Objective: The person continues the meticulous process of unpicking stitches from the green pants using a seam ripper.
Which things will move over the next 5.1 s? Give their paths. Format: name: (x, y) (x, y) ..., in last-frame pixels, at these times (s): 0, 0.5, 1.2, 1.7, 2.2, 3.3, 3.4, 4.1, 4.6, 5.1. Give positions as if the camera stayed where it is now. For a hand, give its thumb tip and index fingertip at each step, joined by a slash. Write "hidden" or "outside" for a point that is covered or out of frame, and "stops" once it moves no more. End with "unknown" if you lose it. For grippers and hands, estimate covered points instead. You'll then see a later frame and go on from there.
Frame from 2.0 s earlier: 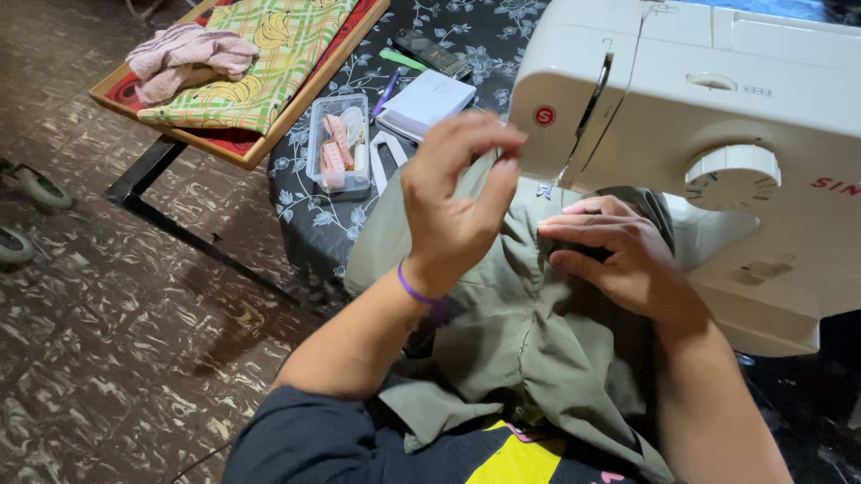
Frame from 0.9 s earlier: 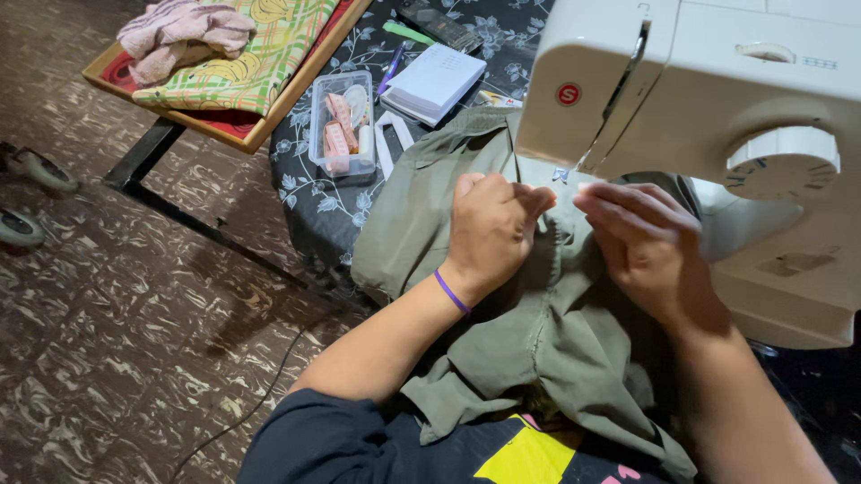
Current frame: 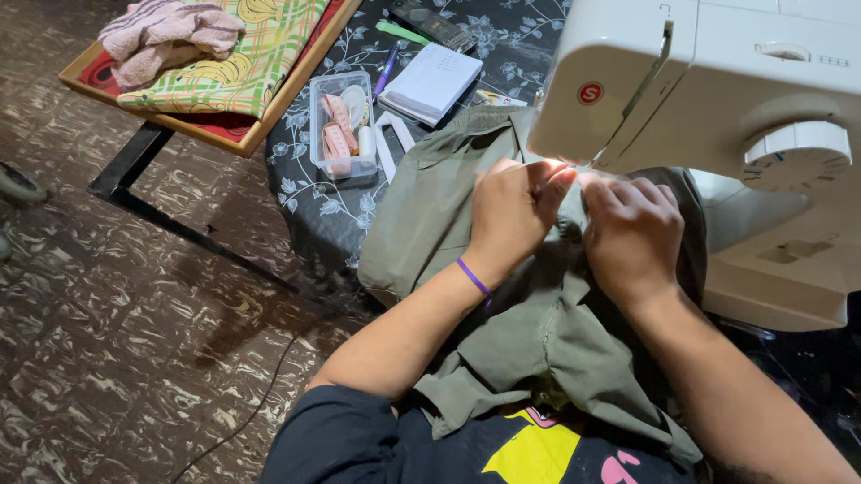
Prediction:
olive green pants: (541, 289) (548, 292) (537, 298) (493, 255) (493, 255) (507, 244) (505, 235) (483, 168) (476, 169) (476, 173)
left hand: (578, 176)/(556, 191) (570, 182)/(572, 177) (534, 240)/(549, 240) (503, 298)/(543, 293) (532, 247)/(535, 243) (542, 174)/(530, 169) (549, 166)/(528, 157) (542, 158)/(529, 160) stops
right hand: (595, 210)/(592, 210) (568, 230)/(559, 229) (569, 221)/(560, 211) (556, 306)/(553, 292) (560, 276)/(557, 273) (575, 186)/(580, 193) (579, 175)/(582, 188) (605, 191)/(594, 216) (607, 209)/(601, 215) (609, 208)/(605, 217)

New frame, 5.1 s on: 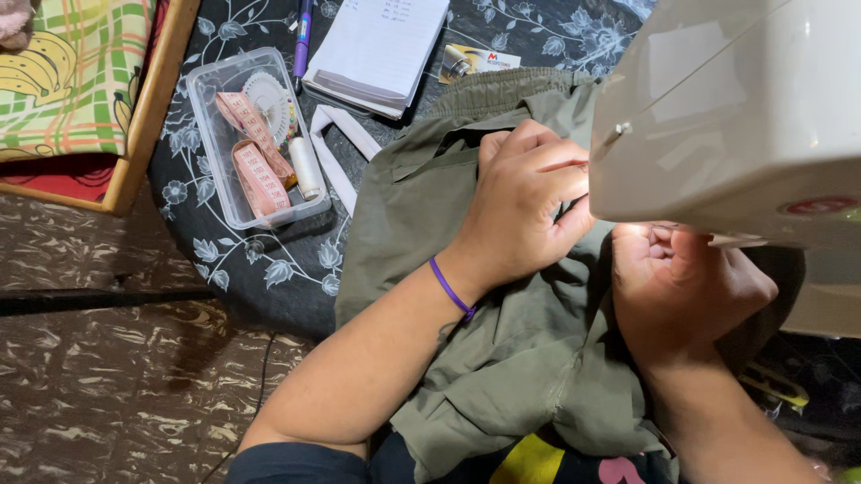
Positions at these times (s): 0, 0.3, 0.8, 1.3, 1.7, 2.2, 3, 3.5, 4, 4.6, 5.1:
right hand: (670, 228)/(672, 249) (670, 227)/(672, 250) (674, 229)/(670, 241) (673, 229)/(669, 242) (666, 224)/(668, 237) (649, 217)/(663, 246) (654, 199)/(661, 234) (645, 196)/(669, 230) (649, 192)/(661, 222) (650, 202)/(660, 242) (650, 202)/(664, 235)

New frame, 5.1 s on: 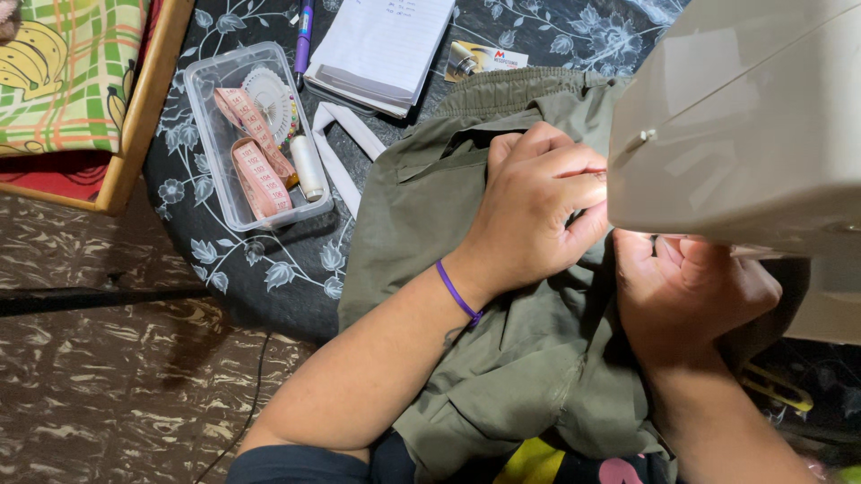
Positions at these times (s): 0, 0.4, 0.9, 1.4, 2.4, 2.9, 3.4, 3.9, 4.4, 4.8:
left hand: (595, 191)/(579, 213) (596, 190)/(580, 213) (602, 189)/(581, 214) (608, 195)/(593, 200) (600, 183)/(606, 190) (597, 178)/(599, 196) (591, 183)/(588, 202) (605, 187)/(582, 208) (607, 186)/(585, 206) (610, 205)/(590, 203)
right hand: (658, 206)/(673, 239) (661, 202)/(674, 247) (671, 202)/(675, 247) (677, 213)/(682, 250) (678, 229)/(675, 255) (675, 223)/(671, 253) (670, 227)/(674, 252) (660, 220)/(653, 262) (652, 218)/(647, 254) (635, 221)/(639, 247)

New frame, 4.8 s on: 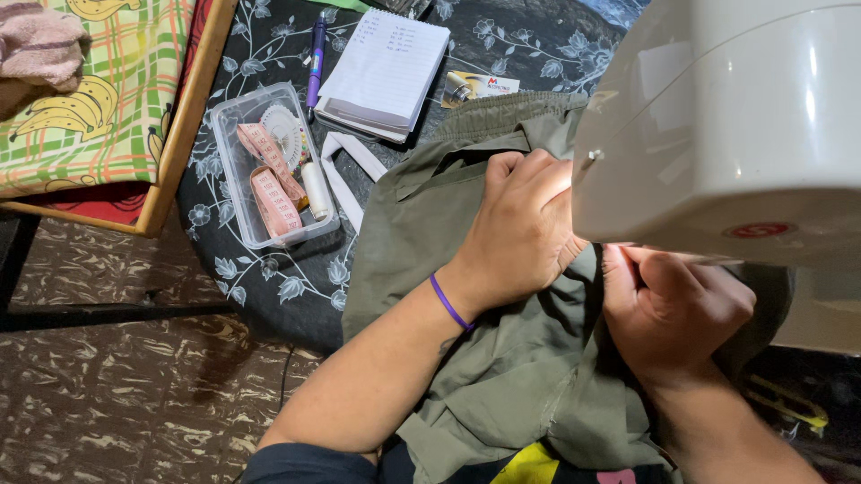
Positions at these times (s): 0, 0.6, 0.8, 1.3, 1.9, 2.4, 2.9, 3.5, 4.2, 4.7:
olive green pants: (535, 316) (531, 324) (534, 329) (554, 329) stops
yellow thread snips: (786, 403) (786, 403) (786, 403) (786, 403) (786, 403) (776, 390) (764, 373) (645, 316) (808, 285) (783, 265)
left hand: (585, 218)/(568, 217) (609, 252)/(577, 229) (623, 287)/(638, 243) (626, 280)/(624, 267) (612, 261)/(610, 252) (627, 285)/(641, 301) (616, 279)/(621, 284) (621, 293)/(622, 288) stops
right hand: (618, 233)/(623, 258) (620, 239)/(623, 249) (617, 261)/(625, 254) (624, 264)/(632, 260) (798, 378)/(808, 371) (755, 380)/(747, 354) (736, 385)/(745, 337) (656, 343)/(625, 337) (791, 290)/(828, 271) (794, 288)/(801, 251)

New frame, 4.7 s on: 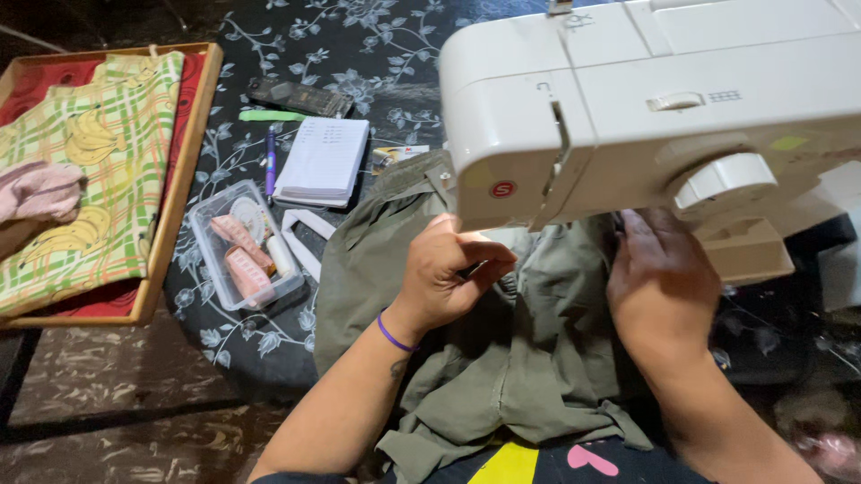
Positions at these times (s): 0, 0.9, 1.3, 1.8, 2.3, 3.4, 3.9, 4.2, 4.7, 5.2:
olive green pants: (498, 316) (498, 316) (493, 326) (487, 349) (482, 355) (481, 352) (481, 351) (481, 352) (480, 339) (491, 321)
yellow thread snips: (620, 223) (652, 243) stops
left hand: (512, 264)/(511, 260) (505, 261)/(502, 259) (484, 233)/(458, 256) (471, 222)/(458, 237) (462, 220)/(452, 237) (462, 220)/(450, 238) (463, 221)/(451, 239) (465, 221)/(451, 238) (466, 218)/(465, 219) (469, 219)/(470, 218)
right hand: (630, 236)/(624, 210) (517, 270)/(512, 257) (524, 241)/(527, 243) (542, 232)/(552, 258) (536, 216)/(546, 235) (523, 203)/(539, 221) (521, 206)/(538, 222) (525, 205)/(538, 224) (536, 226)/(540, 245) (534, 235)/(534, 253)

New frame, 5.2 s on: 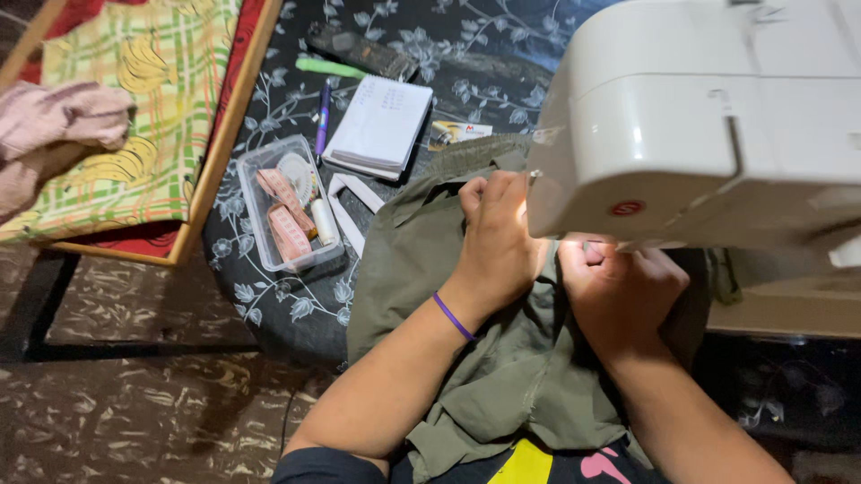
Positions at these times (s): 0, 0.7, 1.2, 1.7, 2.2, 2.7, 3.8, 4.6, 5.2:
olive green pants: (525, 323) (535, 337) (552, 347) (578, 364) (571, 347) (569, 340) (557, 343) (555, 350) (555, 331)
left hand: (534, 221)/(538, 221) (453, 194)/(455, 198) (397, 231)/(393, 229) (571, 334)/(567, 321) (512, 165)/(506, 179) (524, 154)/(514, 155) (555, 244)/(548, 238) (554, 244)/(549, 230) (564, 219)/(554, 161)
right hand: (599, 247)/(598, 268) (600, 273)/(630, 246) (601, 283)/(624, 247) (619, 295)/(577, 270) (607, 304)/(585, 256) (618, 299)/(635, 259) (689, 306)/(667, 246) (761, 238)/(749, 147) (667, 269)/(661, 246)

